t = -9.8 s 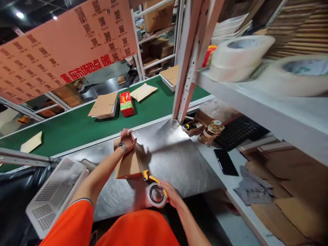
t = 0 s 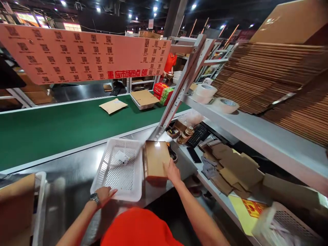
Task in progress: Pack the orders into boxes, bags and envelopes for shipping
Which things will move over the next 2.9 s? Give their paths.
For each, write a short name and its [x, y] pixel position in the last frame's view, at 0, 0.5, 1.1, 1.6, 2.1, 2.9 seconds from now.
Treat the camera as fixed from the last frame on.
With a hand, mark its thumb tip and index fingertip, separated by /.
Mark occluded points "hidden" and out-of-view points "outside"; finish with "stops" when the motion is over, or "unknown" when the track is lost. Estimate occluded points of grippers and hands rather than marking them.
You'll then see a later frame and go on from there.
white perforated plastic basket: [119, 169] [103, 183] [105, 172] stops
white shipping label: [121, 158] [123, 167] [138, 178] [163, 197] [179, 191] outside
left hand: [114, 190]/[110, 195] [118, 176]/[114, 171] [140, 167]/[141, 166] [158, 189]/[163, 185] [176, 204]/[173, 205] unknown
right hand: [165, 163]/[171, 159] [167, 168]/[168, 163] [180, 180]/[172, 181] [167, 207]/[164, 208] [184, 206]/[176, 206] outside

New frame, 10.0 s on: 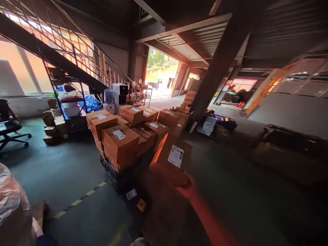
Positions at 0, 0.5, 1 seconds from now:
small brown cardboard box: [172, 159] [151, 138] [139, 125]

